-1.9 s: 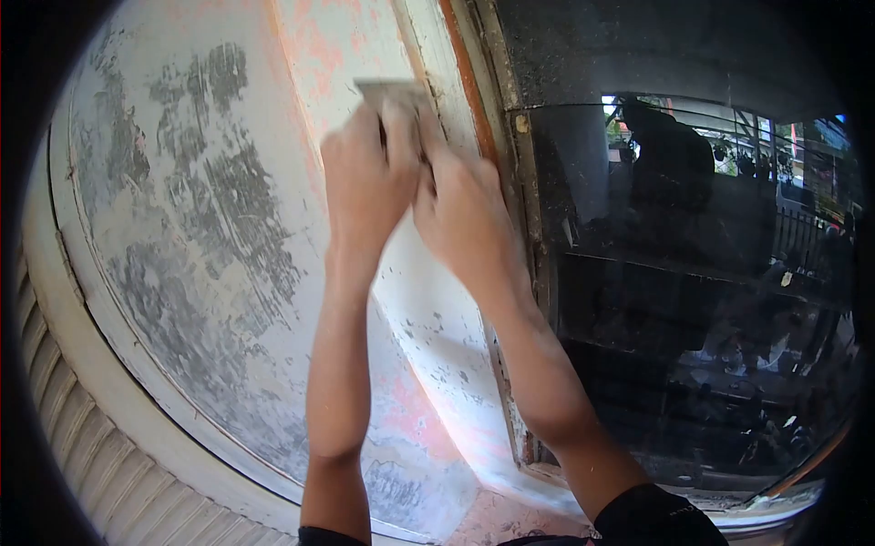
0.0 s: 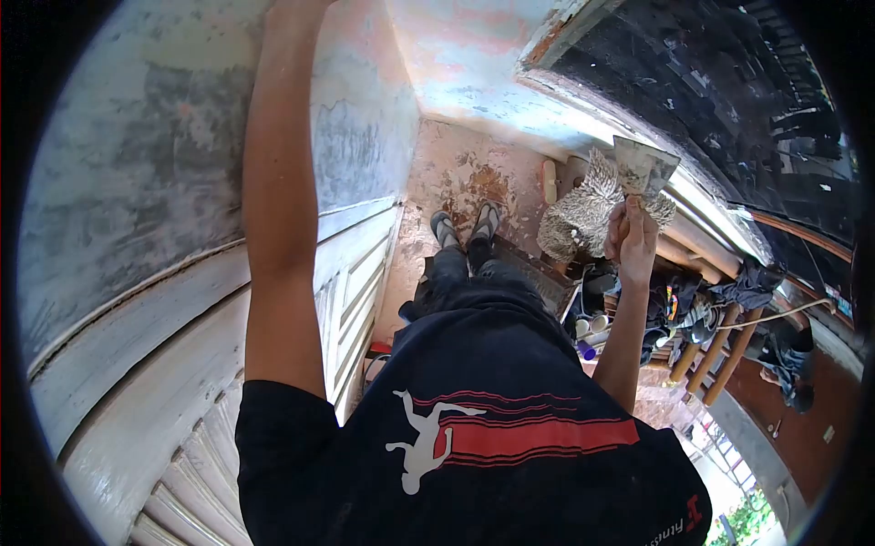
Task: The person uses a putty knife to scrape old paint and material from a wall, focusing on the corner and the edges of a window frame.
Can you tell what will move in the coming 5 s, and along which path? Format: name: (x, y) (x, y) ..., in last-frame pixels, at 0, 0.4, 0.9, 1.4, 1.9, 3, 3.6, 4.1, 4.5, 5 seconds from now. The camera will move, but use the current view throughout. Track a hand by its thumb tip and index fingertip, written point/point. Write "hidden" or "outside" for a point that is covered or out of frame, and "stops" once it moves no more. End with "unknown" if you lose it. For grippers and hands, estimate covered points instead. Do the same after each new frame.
putty knife with wooden handle: hidden (627, 181) (622, 174) (624, 177) (597, 97) (494, 52) (417, 55) (375, 46) (359, 42) (358, 39)

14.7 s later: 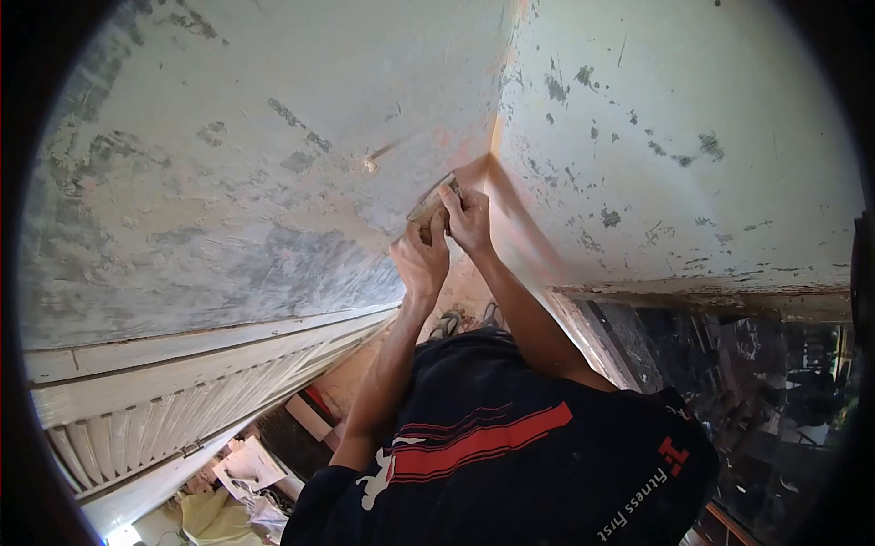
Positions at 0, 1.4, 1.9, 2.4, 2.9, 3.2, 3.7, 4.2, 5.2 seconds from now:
putty knife with wooden handle: (436, 212) (442, 204) (441, 206) (444, 198) (452, 195) (459, 203) (445, 211) stops
left hand: (439, 215)/(430, 223) (445, 209)/(435, 223) (445, 209)/(436, 223) (447, 203)/(439, 219) (453, 200)/(447, 205) (447, 206)/(444, 213) (438, 208)/(431, 219) (438, 207)/(430, 213) (437, 203)/(427, 211)
right hand: (440, 190)/(445, 213) (449, 181)/(448, 206) (451, 180)/(451, 205) (454, 173)/(454, 201) (462, 174)/(460, 193) (459, 180)/(458, 180) (451, 181)/(445, 187) stops

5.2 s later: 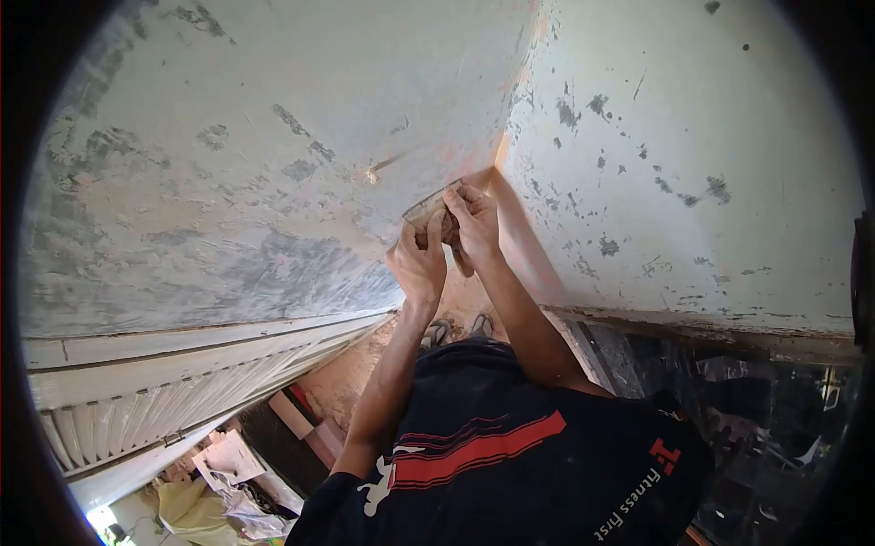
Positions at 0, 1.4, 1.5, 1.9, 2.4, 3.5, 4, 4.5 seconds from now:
left hand: (436, 216)/(426, 223) (439, 214)/(429, 223) (441, 213)/(431, 222) (443, 210)/(433, 218) (446, 211)/(434, 218) (448, 204)/(437, 218) stops
right hand: (449, 191)/(441, 198) (452, 189)/(444, 199) (455, 188)/(448, 196) (457, 184)/(447, 191) (457, 186)/(450, 191) (462, 177)/(455, 188) stops

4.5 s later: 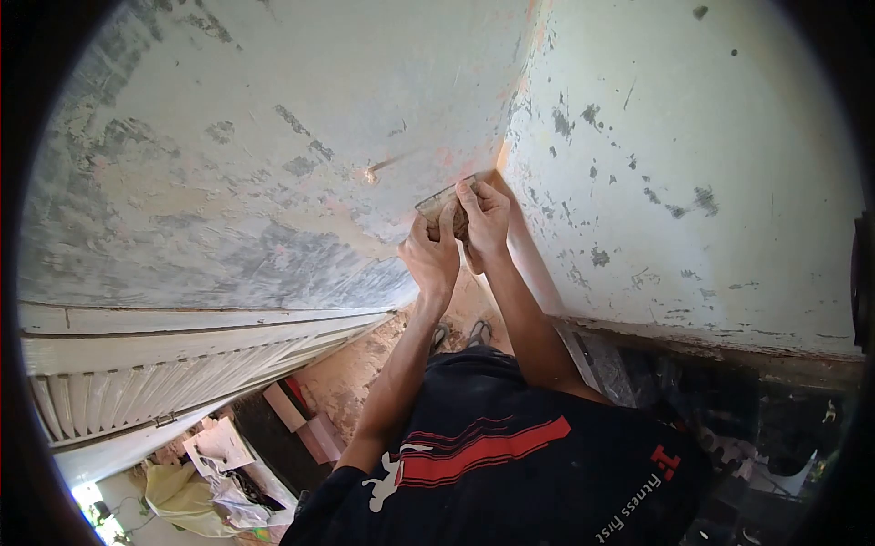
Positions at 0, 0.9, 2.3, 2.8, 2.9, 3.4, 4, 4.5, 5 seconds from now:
putty knife with wooden handle: (453, 212) (451, 210) (452, 206) (449, 215) (448, 216) (435, 222) (438, 282) (449, 300) (459, 305)
left hand: (448, 207)/(440, 224) (448, 203)/(441, 219) (448, 200)/(441, 215) (447, 204)/(440, 220) (446, 205)/(439, 222) (429, 211)/(422, 231) (420, 275)/(422, 292) (432, 288)/(438, 307) (456, 299)/(445, 315)
right hand: (462, 182)/(456, 192) (465, 179)/(458, 192) (468, 174)/(461, 189) (463, 179)/(457, 194) (463, 180)/(456, 193) (448, 183)/(440, 197) (460, 261)/(457, 271) (455, 303)/(457, 301) (467, 322)/(471, 312)

